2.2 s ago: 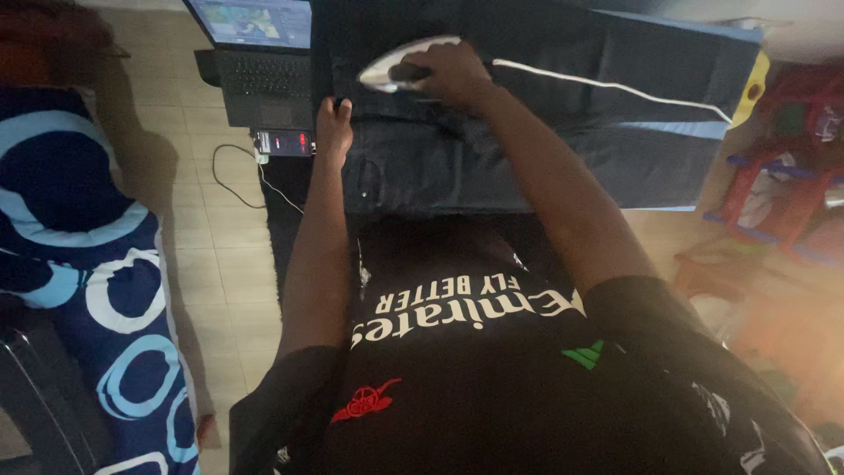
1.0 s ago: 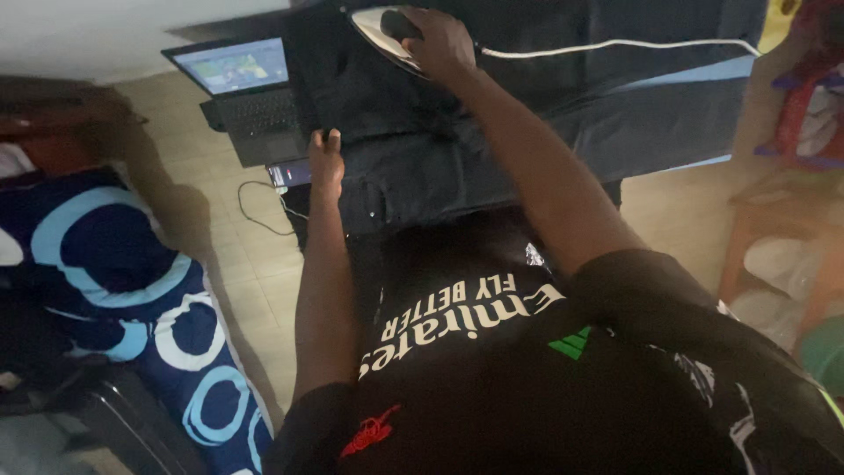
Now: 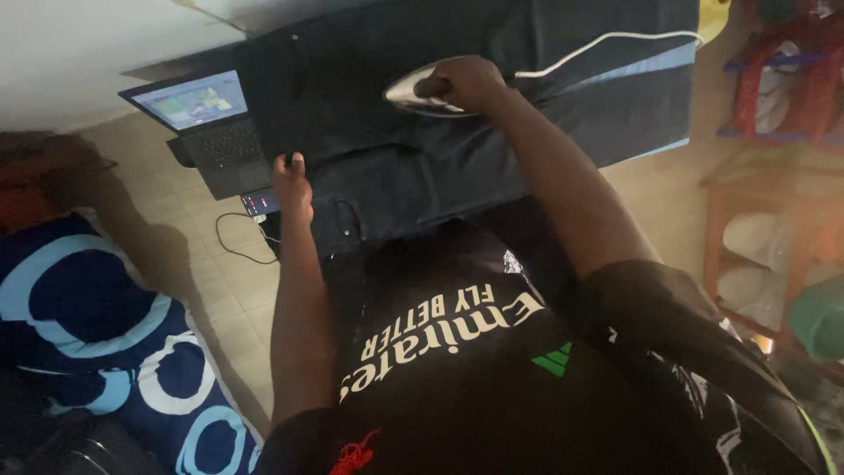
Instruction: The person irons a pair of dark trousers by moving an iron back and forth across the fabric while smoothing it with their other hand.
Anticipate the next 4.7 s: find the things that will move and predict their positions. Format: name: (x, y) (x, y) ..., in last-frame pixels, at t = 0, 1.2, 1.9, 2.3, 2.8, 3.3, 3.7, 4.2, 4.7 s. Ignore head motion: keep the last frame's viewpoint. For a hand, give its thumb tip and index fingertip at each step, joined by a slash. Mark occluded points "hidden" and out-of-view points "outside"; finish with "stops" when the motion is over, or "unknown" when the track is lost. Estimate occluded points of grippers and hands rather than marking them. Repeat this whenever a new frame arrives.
white corded clothes iron: (435, 88) (417, 126) (391, 89) (420, 87) (411, 105) (365, 95) (385, 105) (394, 108) (438, 74)
dark trousers: (455, 121) (467, 124) (465, 121) (466, 127) (439, 137) (442, 142) (439, 146) (442, 150) (450, 140)
left hand: (298, 152)/(288, 153) (344, 177)/(319, 143) (347, 179)/(318, 143) (346, 166)/(321, 147) (336, 153)/(296, 103) (337, 160)/(289, 93) (323, 140)/(289, 75) (366, 149)/(339, 114) (382, 152)/(355, 112)
right hand: (439, 98)/(433, 82) (417, 137)/(412, 108) (391, 100)/(379, 71) (422, 99)/(415, 67) (413, 120)/(411, 86) (363, 110)/(367, 77) (378, 118)/(386, 85) (394, 121)/(398, 86) (437, 80)/(448, 45)

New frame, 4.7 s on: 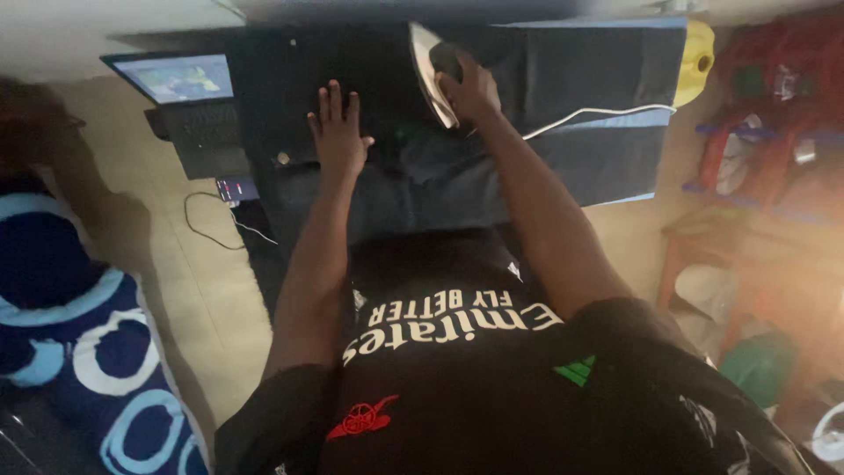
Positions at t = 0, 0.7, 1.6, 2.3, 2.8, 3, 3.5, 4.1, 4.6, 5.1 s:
white corded clothes iron: (442, 73) (439, 101) (451, 152) (442, 106) (434, 95) (450, 87) (494, 76) (491, 73) (500, 81) (495, 106)
dark trousers: (442, 139) (449, 140) (441, 140) (438, 140) (434, 144) (426, 144) (428, 139) (410, 150) stops
left hand: (372, 138)/(353, 91) (400, 188)/(381, 152) (391, 163)/(379, 145) (397, 173)/(392, 153) (399, 176)/(391, 155) (399, 177)/(388, 155) (404, 179)/(394, 157) (400, 182)/(389, 158) stops
right hand: (440, 77)/(456, 48) (442, 108)/(443, 86) (450, 164)/(440, 141) (432, 130)/(432, 98) (439, 101)/(437, 75) (459, 92)/(461, 67) (496, 82)/(504, 63) (498, 72)/(499, 61) (507, 89)/(507, 69) (496, 107)/(498, 88)

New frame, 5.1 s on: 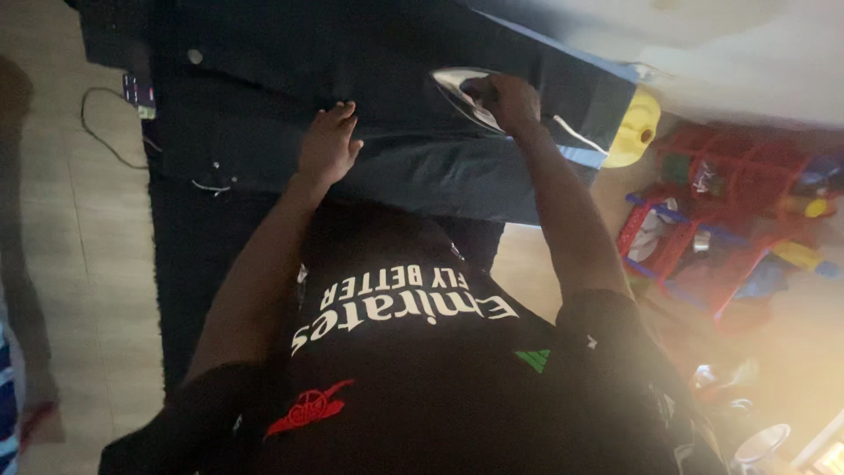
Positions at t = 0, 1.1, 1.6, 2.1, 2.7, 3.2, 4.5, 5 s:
white corded clothes iron: (476, 96) (457, 83) (456, 95) (459, 93) (452, 96) (468, 87) (372, 110) (367, 43)
dark trousers: (389, 116) (389, 116) (389, 116) (389, 116) (389, 116) (389, 116) (375, 131) (389, 120)
left hand: (359, 143)/(351, 114) (364, 139)/(349, 108) (404, 330)/(426, 238) (467, 440)/(499, 387) (380, 127)/(354, 90) (365, 189)/(351, 137) (269, 95)/(282, 119) (254, 98)/(262, 95)
right hand: (477, 97)/(483, 79) (456, 88)/(467, 71) (460, 102)/(463, 73) (460, 97)/(470, 64) (454, 106)/(466, 77) (473, 91)/(485, 65) (378, 120)/(371, 81) (370, 57)/(374, 18)

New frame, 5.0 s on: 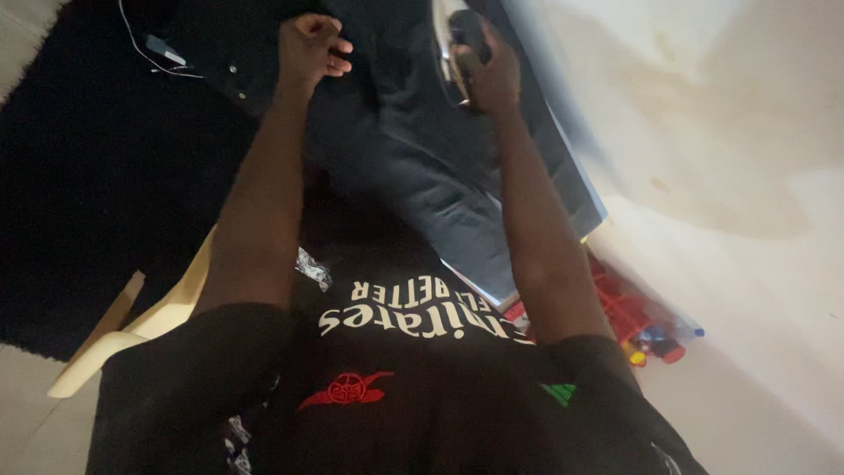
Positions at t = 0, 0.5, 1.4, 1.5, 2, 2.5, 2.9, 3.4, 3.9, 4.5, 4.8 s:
white corded clothes iron: (463, 45) (418, 54) (457, 48) (466, 55) (482, 122) (506, 153) (521, 168) (532, 154) (551, 176) (472, 150) (515, 128)
left hand: (333, 23)/(339, 24) (343, 39)/(348, 41) (335, 38)/(338, 38) (334, 39)/(340, 39) (334, 21)/(331, 27) (374, 68)/(363, 68) (420, 195)/(436, 160) (430, 197)/(436, 163) stops
right hand: (462, 58)/(479, 30) (418, 62)/(427, 27) (460, 41)/(480, 28) (460, 63)/(481, 38) (482, 132)/(496, 116) (505, 160)/(514, 150) (521, 165)/(522, 164) (535, 158)/(541, 148) (548, 184)/(557, 177) (476, 157)/(480, 147) (514, 137)/(523, 126)

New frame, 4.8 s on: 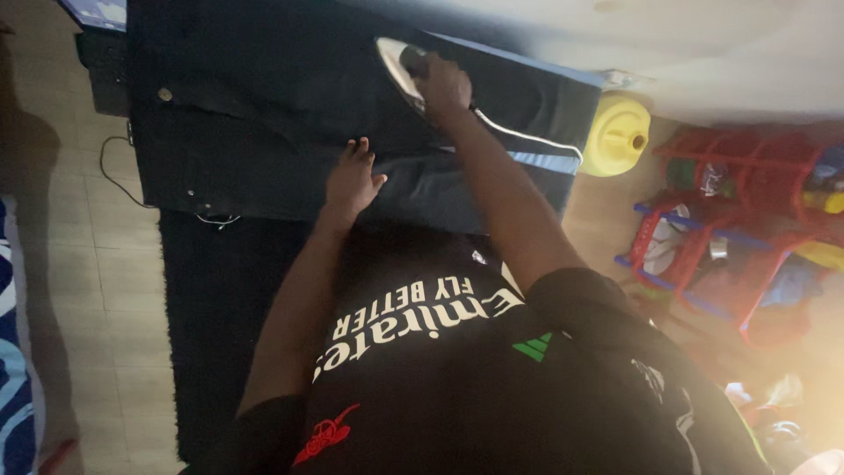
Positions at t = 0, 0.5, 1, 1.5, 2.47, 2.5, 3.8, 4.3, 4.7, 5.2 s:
white corded clothes iron: (414, 74) (448, 84) (480, 102) (546, 109) (568, 93) (568, 94) (523, 104) (527, 118) (527, 123) (496, 110)
left hand: (383, 179)/(368, 154) (385, 180)/(369, 153) (384, 183)/(370, 157) (387, 182)/(374, 158) (395, 184)/(378, 161) (395, 185)/(378, 162) (393, 199)/(364, 159) stops
right hand: (418, 83)/(423, 67) (448, 90)/(455, 73) (482, 111)/(492, 91) (549, 116)/(558, 98) (580, 94)/(582, 91) (580, 92)/(582, 89) (530, 110)/(535, 93) (535, 118)/(531, 109) (532, 124)/(521, 119) (499, 117)/(507, 99)

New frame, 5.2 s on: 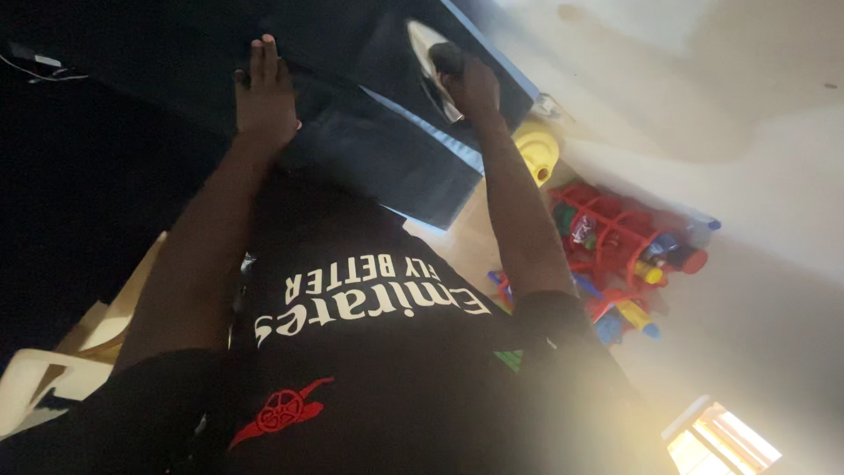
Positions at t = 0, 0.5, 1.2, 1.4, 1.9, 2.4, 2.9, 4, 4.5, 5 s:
white corded clothes iron: (443, 67) (436, 57) (402, 55) (401, 47) (372, 32) (357, 16) (350, 15) (287, 12) (292, 22) (300, 48)
dark trousers: (290, 66) (290, 66) (239, 44) (230, 25) (239, 32) (256, 31) (259, 34) (248, 37) (244, 36) (255, 32)
left hand: (296, 122)/(277, 55) (307, 133)/(283, 77) (205, 36)/(183, 41) outside (173, 0)/(155, 5) outside/(159, 4) outside/(164, 7) outside/(165, 6) (179, 12)/(162, 21) (197, 11)/(172, 23)
right hand: (444, 76)/(457, 61) (436, 68)/(446, 57) (405, 63)/(415, 41) (405, 60)/(416, 36) (375, 41)/(389, 18) (355, 27)/(368, 7) (349, 18)/(362, 3) (286, 26)/outside (289, 26)/(299, 3) (303, 53)/(310, 38)

